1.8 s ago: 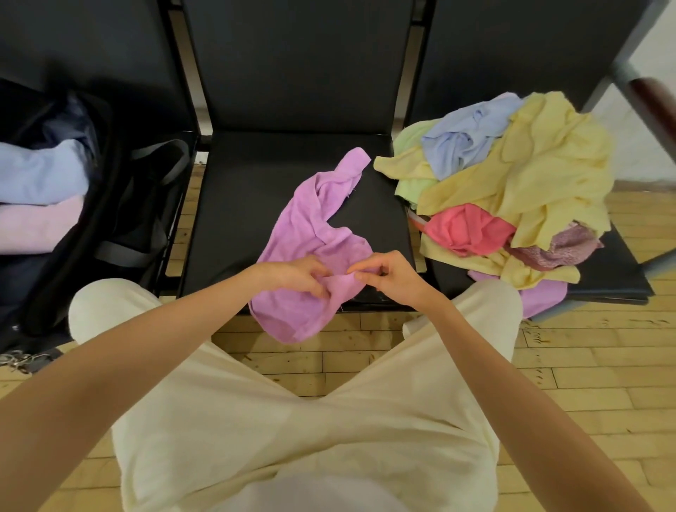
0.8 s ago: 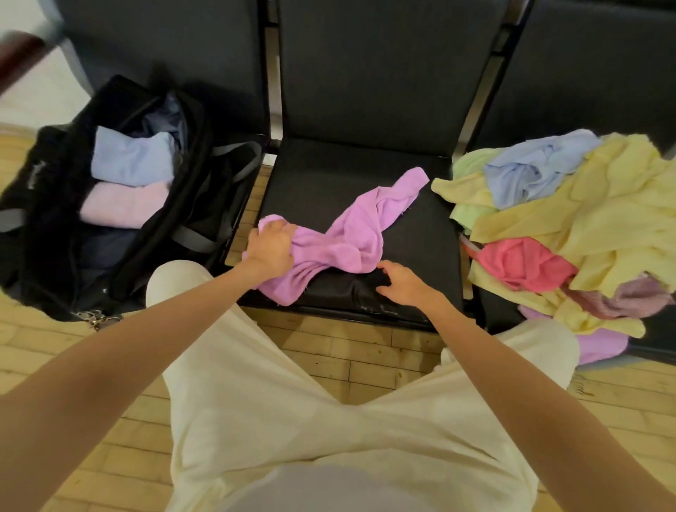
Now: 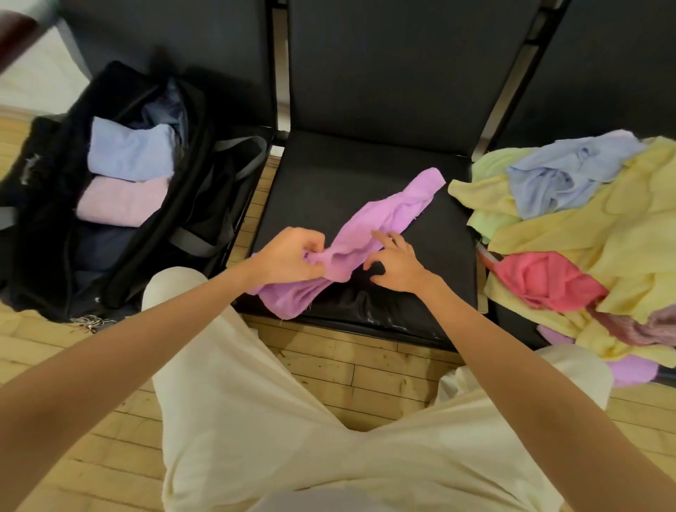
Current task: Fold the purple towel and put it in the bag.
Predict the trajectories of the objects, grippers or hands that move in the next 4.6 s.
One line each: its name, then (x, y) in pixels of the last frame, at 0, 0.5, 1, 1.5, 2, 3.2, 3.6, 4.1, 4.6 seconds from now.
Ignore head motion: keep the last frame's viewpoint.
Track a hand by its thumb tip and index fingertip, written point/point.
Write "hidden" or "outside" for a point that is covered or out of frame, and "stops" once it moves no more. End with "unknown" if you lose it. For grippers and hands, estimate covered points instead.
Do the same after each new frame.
purple towel: (349, 245) (327, 257) (329, 262) (343, 261) (329, 198) (334, 233) (319, 238) (323, 255) (316, 252)
left hand: (324, 269)/(315, 267) (281, 261)/(277, 253) (319, 269)/(308, 261) (328, 224)/(323, 232) (261, 93)/(281, 122) (279, 173)/(297, 178) (235, 169)/(250, 170) (241, 214)/(253, 216) (233, 225)/(245, 228)
right hand: (376, 277)/(368, 270) (363, 244)/(359, 248) (376, 244)/(371, 241) (364, 246)/(365, 243) (393, 221)/(394, 226) (344, 279)/(347, 285) (377, 270)/(376, 274) (387, 260)/(386, 259) (324, 299)/(344, 288)

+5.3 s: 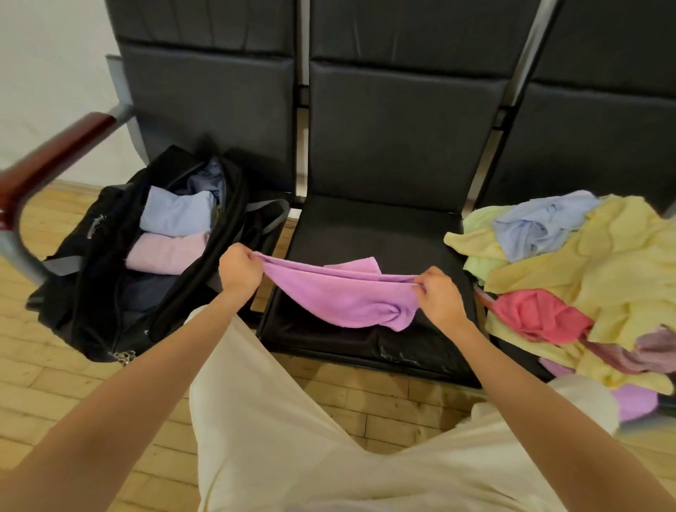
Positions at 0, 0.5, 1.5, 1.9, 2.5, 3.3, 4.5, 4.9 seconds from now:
purple towel: (340, 293) (360, 250) (392, 212) (398, 189) (367, 289) (360, 291) (356, 298) (335, 302)
left hand: (250, 258)/(251, 261) (258, 175)/(262, 170) (300, 101)/(306, 111) (296, 153)/(305, 154) (281, 319)/(281, 321) (422, 342)/(422, 335) (362, 332)/(362, 334) (298, 339)/(298, 346)
right hand: (420, 284)/(416, 287) (449, 225)/(447, 227) (509, 162)/(501, 165) (494, 189)/(489, 193) (438, 342)/(436, 339) (436, 315)/(435, 312) (393, 238)/(395, 241) (333, 236)/(338, 238)

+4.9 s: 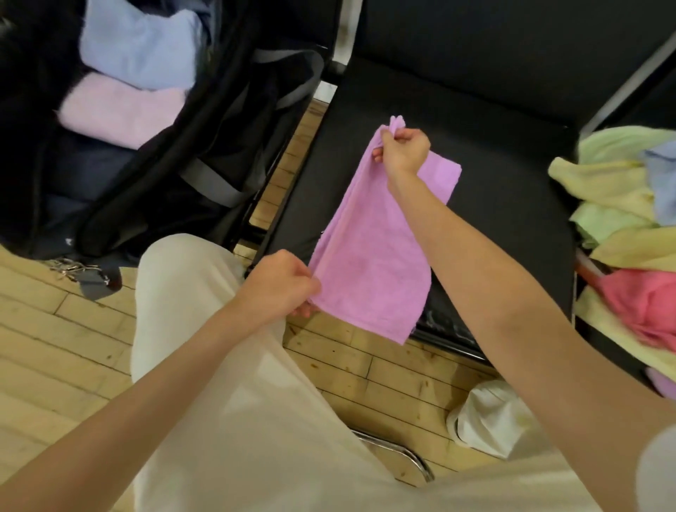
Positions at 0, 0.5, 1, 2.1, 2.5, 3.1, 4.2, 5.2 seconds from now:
purple towel: (375, 238) (389, 238) (406, 246) (442, 259) (450, 264) (461, 263) (425, 258) (38, 111)
left hand: (314, 286)/(313, 296) (324, 283)/(331, 268) (343, 319)/(350, 280) (391, 243)/(380, 253) (399, 301)/(406, 264) (399, 242)/(391, 243) (379, 235)/(366, 237) (9, 93)/outside
right hand: (386, 132)/(393, 136) (398, 249)/(399, 244) (404, 325)/(390, 302) (473, 263)/(481, 267) (454, 305)/(456, 260) (488, 263)/(493, 271) (450, 264)/(455, 267) (129, 133)/(125, 115)

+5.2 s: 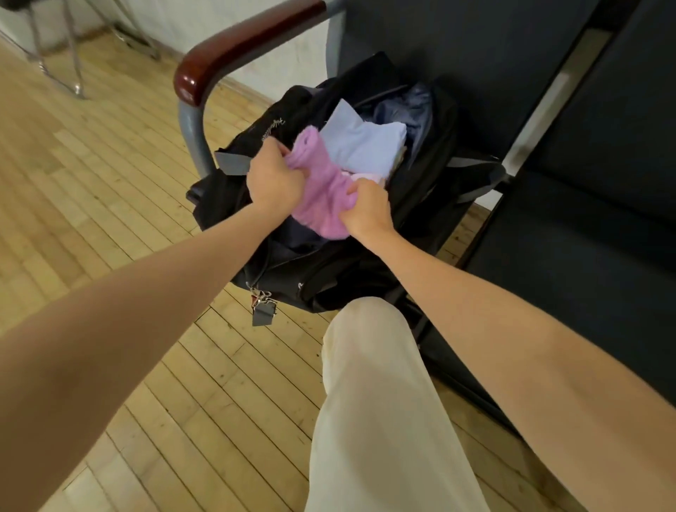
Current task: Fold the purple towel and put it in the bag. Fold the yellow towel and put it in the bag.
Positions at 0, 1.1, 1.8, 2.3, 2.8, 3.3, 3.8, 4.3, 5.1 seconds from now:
purple towel: (320, 188) (301, 217) stops
yellow towel: outside outside outside outside outside outside outside outside (645, 429)
left hand: (293, 170)/(288, 158) (388, 217)/(372, 195) outside outside outside outside outside outside (617, 399)/(626, 386)
right hand: (349, 207)/(348, 193) (479, 255)/(486, 248) outside outside outside outside outside outside outside

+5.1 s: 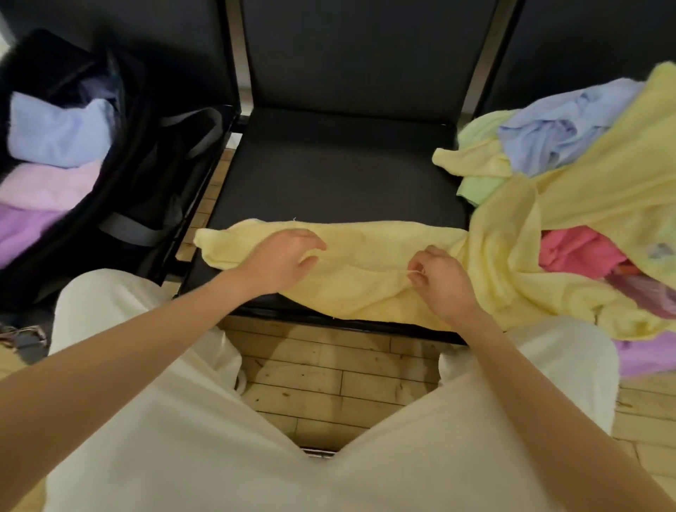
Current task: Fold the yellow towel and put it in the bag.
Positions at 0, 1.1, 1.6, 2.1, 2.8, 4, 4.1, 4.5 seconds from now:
yellow towel: (407, 269) (413, 276) (377, 249) (342, 210) (310, 231) (302, 246) (297, 249) (300, 240)
left hand: (316, 255)/(327, 243) (352, 266)/(344, 266) (264, 156)/(276, 180) (237, 53)/(260, 48) (217, 142)/(223, 131) (200, 205)/(206, 200) (200, 207)/(207, 203) (184, 195)/(197, 189)
right hand: (413, 269)/(411, 268) (406, 258)/(399, 256) (422, 250)/(421, 246) (413, 242)/(409, 238) (284, 238)/(301, 250) (351, 235)/(349, 230) (339, 244)/(341, 243) (316, 260)/(339, 270)

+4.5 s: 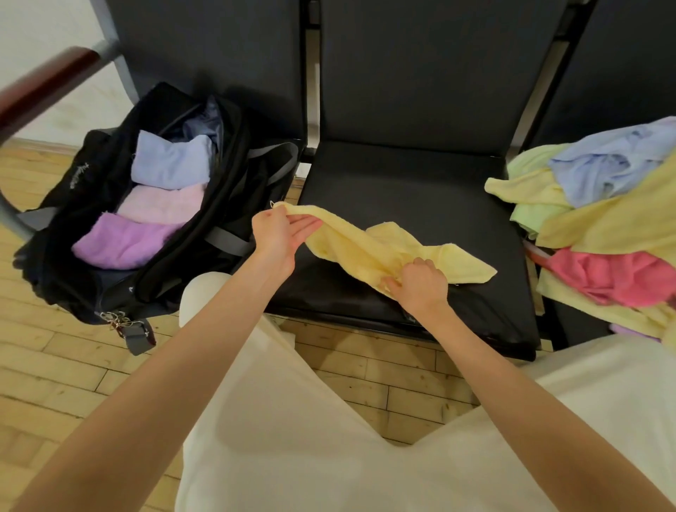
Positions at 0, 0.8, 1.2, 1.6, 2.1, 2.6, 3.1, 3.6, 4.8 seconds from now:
yellow towel: (380, 253) (367, 260) (365, 262) (380, 194) (386, 223) (448, 102) (415, 187) (392, 242) (380, 240)
left hand: (288, 213)/(294, 209) (262, 222)/(262, 220) (257, 227)/(256, 229) (220, 45)/(213, 44) outside/(205, 5) outside (305, 178)/(312, 184) (277, 272)/(280, 273) (451, 303)/(447, 305)
right hand: (385, 273)/(405, 283) (449, 261)/(454, 264) (464, 265)/(467, 263) (540, 158)/(533, 156) (597, 139)/(588, 126) (661, 24)/(634, 28) (525, 209)/(513, 207) (471, 308)/(472, 291) (468, 222)/(493, 219)

